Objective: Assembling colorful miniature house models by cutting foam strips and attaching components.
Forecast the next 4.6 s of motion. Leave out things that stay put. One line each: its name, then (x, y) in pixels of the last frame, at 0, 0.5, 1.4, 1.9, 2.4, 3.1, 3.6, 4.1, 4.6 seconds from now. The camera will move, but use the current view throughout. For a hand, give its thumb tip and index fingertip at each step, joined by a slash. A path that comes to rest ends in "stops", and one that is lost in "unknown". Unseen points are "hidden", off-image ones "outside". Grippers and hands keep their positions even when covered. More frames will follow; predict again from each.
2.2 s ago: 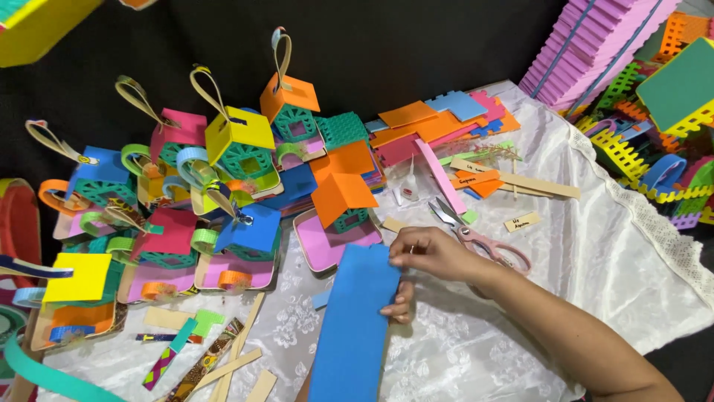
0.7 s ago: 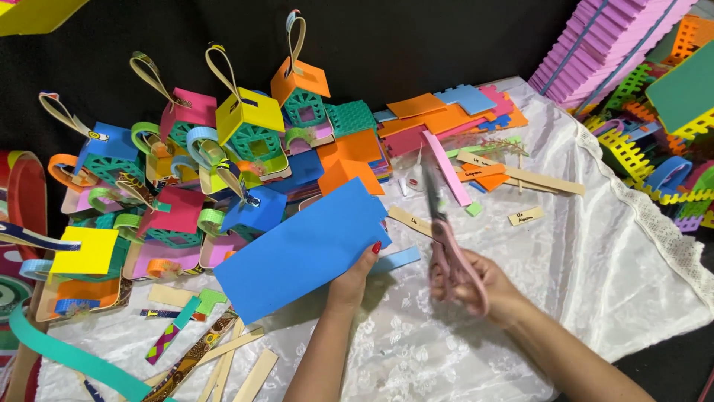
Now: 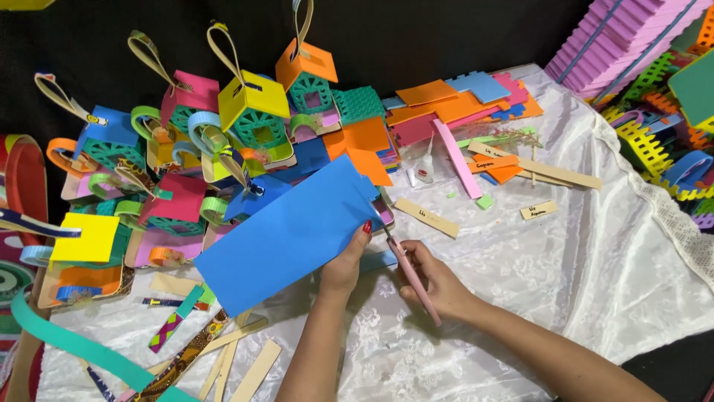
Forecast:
large blue foam sheet: (290, 236) (284, 234) (285, 228) (288, 228) (283, 231) (286, 230) (286, 228) (285, 225) (258, 226)
pink-handled scissors: (402, 259) (402, 256) (387, 253) (395, 260) (394, 260) (396, 260) (398, 259) (398, 257) (406, 270)
left hand: (367, 225)/(366, 219) (366, 225)/(357, 208) (357, 216)/(350, 204) (365, 223)/(357, 213) (365, 222)/(358, 213) (365, 223)/(360, 219) (368, 222)/(364, 221) (366, 221)/(363, 217) (337, 219)/(327, 207)
right hand: (395, 295)/(394, 254) (395, 288)/(392, 250) (376, 282)/(389, 245) (381, 293)/(396, 252) (383, 288)/(396, 254) (387, 286)/(399, 254) (387, 285)/(400, 255) (387, 281)/(401, 253) (400, 306)/(405, 270)

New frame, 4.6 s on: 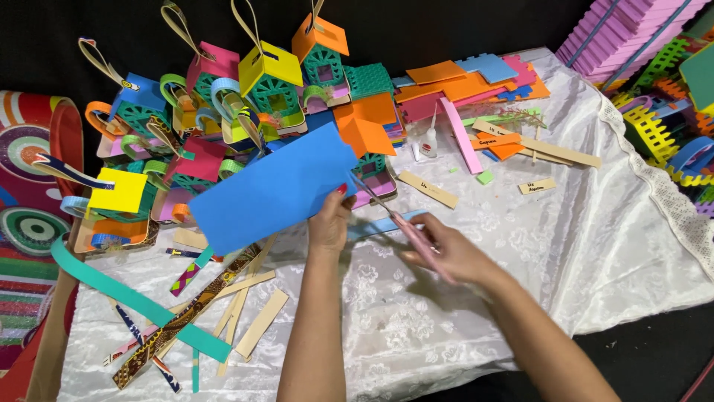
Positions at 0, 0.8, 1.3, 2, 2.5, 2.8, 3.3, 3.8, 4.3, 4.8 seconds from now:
large blue foam sheet: (273, 189) (295, 163) (307, 158) (312, 157) (310, 157) (299, 170) (291, 178) (311, 175) (277, 178) (326, 164)
pink-handled scissors: (406, 229) (448, 220) (442, 220) (440, 219) (436, 219) (456, 220) (507, 208) (515, 195) stops
tiny blue foam piece: hidden hidden hidden hidden hidden hidden (382, 196) (392, 210) (396, 223) hidden
left hand: (345, 186)/(337, 175) (368, 211)/(360, 184) (380, 213)/(369, 184) (386, 219)/(377, 189) (388, 218)/(383, 196) (374, 207)/(364, 183) (378, 200)/(364, 179) (381, 208)/(375, 186) (346, 188)/(336, 175) (402, 208)/(388, 186)
right hand: (400, 263)/(406, 235) (454, 251)/(447, 219) (446, 249)/(440, 220) (447, 253)/(442, 223) (444, 253)/(439, 222) (460, 257)/(455, 222) (533, 226)/(533, 203) (389, 206)/(390, 204) (396, 222)/(392, 225) (407, 182)/(420, 193)

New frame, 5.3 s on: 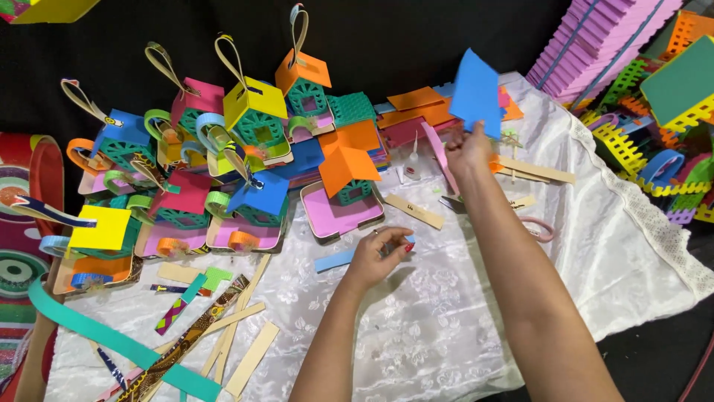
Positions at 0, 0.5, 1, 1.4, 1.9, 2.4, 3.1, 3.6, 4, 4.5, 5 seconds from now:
large blue foam sheet: (476, 95) (462, 107) (466, 115) (462, 107) (443, 108) stops
light blue foam strip: (351, 256) (351, 256) (351, 256) (351, 256) (351, 256) (351, 256) (351, 256) (351, 256) (356, 244) (364, 249) (367, 255)
pink foam strip: (440, 156) (440, 156) (440, 156) (440, 156) (440, 156) (458, 162) (476, 174) stops
orange-roofed miniature house on pink base: (345, 192) (345, 192) (345, 192) (345, 192) (345, 192) (345, 192) (342, 192) (355, 190) stops
left hand: (409, 249)/(411, 234) (413, 253)/(417, 239) (409, 253)/(415, 239) (410, 254)/(415, 241) (409, 255)/(415, 243) (409, 256)/(414, 244) (337, 241)/(326, 216) (334, 240)/(336, 236) (356, 255)/(338, 224) (425, 384)/(448, 333) (363, 256)/(371, 255)
right hand: (486, 120)/(468, 129) (440, 156)/(445, 168) (474, 173)/(482, 175) (472, 124)/(473, 135) (437, 134)/(441, 137) (454, 173)/(468, 173) (376, 225)/(366, 207) (383, 233)/(390, 219) (389, 252)/(389, 236) (397, 255)/(410, 263) (404, 272)/(400, 274)

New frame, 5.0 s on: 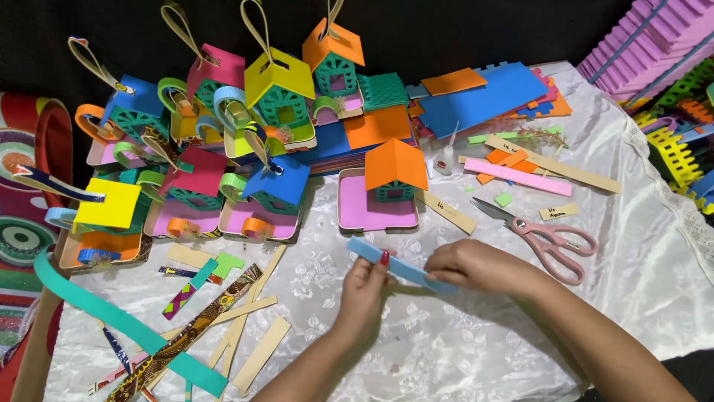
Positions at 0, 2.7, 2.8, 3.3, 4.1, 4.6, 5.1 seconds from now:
light blue foam strip: (402, 268) (384, 270) (387, 272) (396, 281) (394, 284) (398, 283) (405, 280)
small white glue bottle: (445, 157) (445, 157) (445, 157) (445, 157) (446, 158) (439, 213) (426, 242)
tiny blue foam piece: hidden (398, 245) (393, 247) (398, 253) (404, 262) (393, 247) (390, 260)
left hand: (386, 258)/(395, 257) (387, 244)/(383, 245) (385, 245)/(380, 231) (398, 255)/(398, 238) (399, 266)/(402, 262) (386, 252)/(387, 251) (384, 261)/(386, 258)
right hand: (430, 278)/(425, 279) (456, 285)/(432, 269) (399, 243)/(391, 237) (402, 249)/(401, 246) (439, 163)/(454, 143) (429, 225)/(426, 211) (403, 259)/(416, 248)

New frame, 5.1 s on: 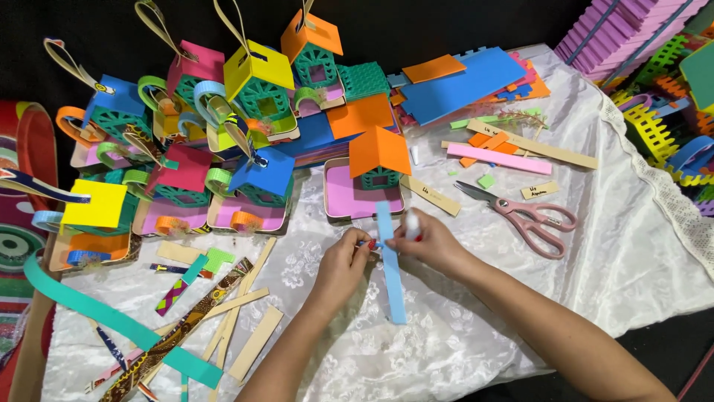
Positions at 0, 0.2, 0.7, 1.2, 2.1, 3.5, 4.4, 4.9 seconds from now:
light blue foam strip: (390, 262) (396, 244) (382, 259) stops
small white glue bottle: (412, 227) (432, 219) (453, 205) (406, 220) (397, 225) (405, 187) (405, 181) (400, 184)
tiny blue foam piece: (377, 246) (385, 256) (383, 250) (380, 230) (376, 234) (359, 224) (365, 226) (367, 225)
left hand: (371, 247)/(373, 244) (384, 261)/(389, 258) (378, 251)/(381, 244) (375, 231)/(375, 227) (372, 235)/(372, 221) (363, 233)/(358, 221) stops
right hand: (390, 245)/(402, 233) (404, 229)/(420, 226) (436, 215)/(439, 204) (385, 229)/(395, 216) (386, 229)/(389, 221) (420, 176)/(407, 174) (414, 176)/(408, 172) (411, 178)/(404, 174)

